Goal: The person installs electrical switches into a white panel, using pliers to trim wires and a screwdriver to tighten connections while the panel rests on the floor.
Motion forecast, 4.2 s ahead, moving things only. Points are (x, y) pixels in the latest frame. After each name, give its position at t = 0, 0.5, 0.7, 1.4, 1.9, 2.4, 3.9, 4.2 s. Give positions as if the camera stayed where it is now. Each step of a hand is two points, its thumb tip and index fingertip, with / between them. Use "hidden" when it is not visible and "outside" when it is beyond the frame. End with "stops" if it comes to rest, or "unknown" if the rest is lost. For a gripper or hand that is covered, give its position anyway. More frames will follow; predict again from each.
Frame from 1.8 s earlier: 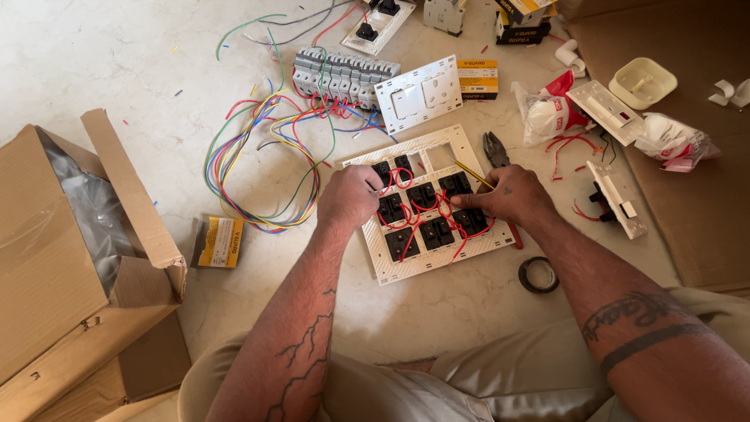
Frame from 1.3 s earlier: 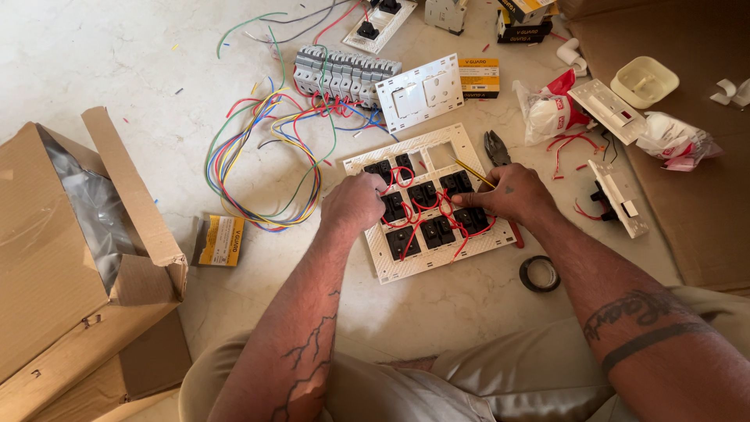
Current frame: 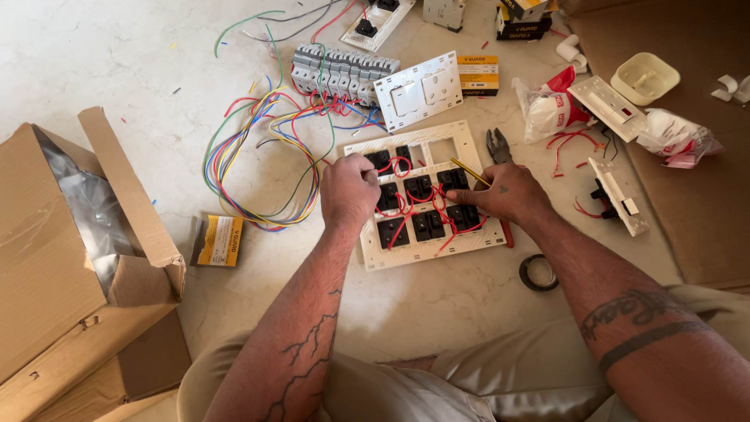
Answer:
left hand: (371, 171)/(372, 171) (400, 197)/(390, 185) (402, 200)/(391, 176) (404, 200)/(394, 174) (404, 200)/(393, 174) (404, 200)/(394, 173) stops

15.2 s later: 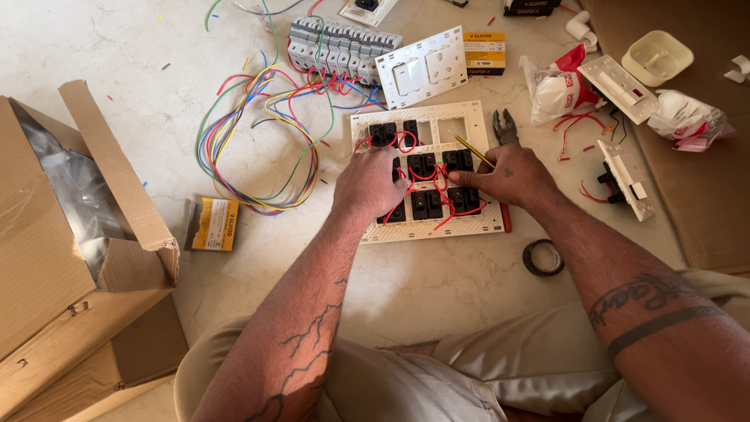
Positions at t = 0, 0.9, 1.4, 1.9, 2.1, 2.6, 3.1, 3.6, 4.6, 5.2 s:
left hand: (407, 185)/(396, 157) (407, 184)/(397, 155) (406, 183)/(396, 142) (407, 183)/(398, 156) (406, 184)/(399, 155) (405, 182)/(386, 147) (406, 181)/(384, 148) (406, 180)/(386, 150) (407, 180)/(387, 149) (409, 178)/(380, 124)

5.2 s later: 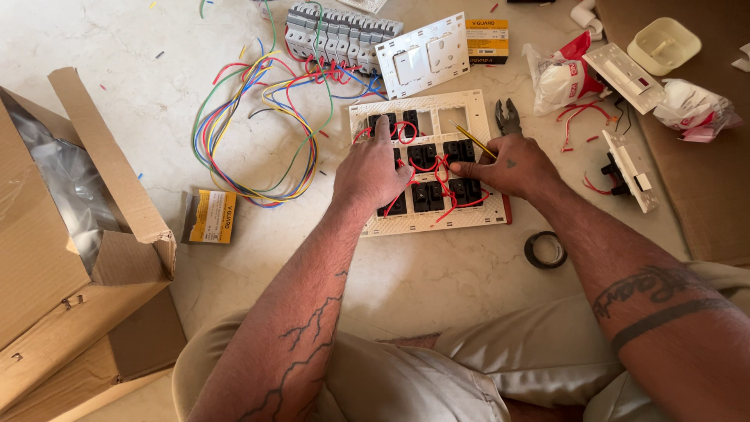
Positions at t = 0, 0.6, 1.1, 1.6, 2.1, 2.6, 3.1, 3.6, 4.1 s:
left hand: (408, 172)/(377, 118) (365, 147)/(336, 96) (367, 183)/(365, 121) (371, 188)/(386, 128) (372, 192)/(381, 130) (376, 188)/(392, 123) (379, 182)/(409, 119) (372, 172)/(377, 156) (384, 180)/(397, 157)

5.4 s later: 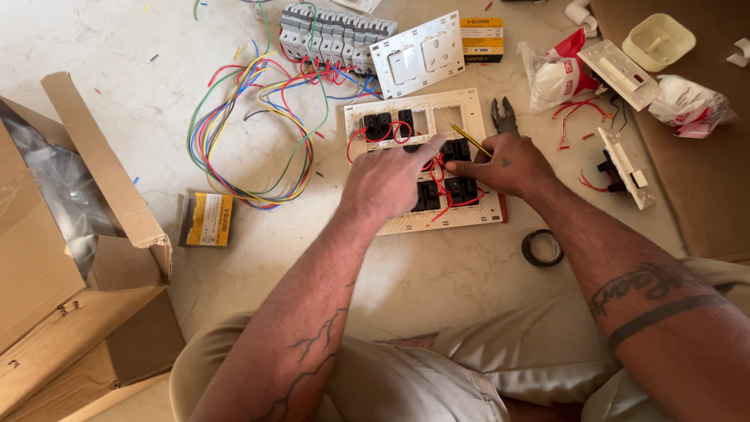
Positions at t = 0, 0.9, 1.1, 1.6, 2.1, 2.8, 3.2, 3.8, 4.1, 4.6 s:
left hand: (401, 182)/(438, 136) (432, 176)/(449, 151) (423, 161)/(425, 158) (373, 179)/(369, 169) (373, 181)/(375, 176) (410, 174)/(417, 169) (400, 188)/(416, 188) (413, 187)/(424, 183) (435, 188)/(445, 179) (428, 207)/(454, 185)

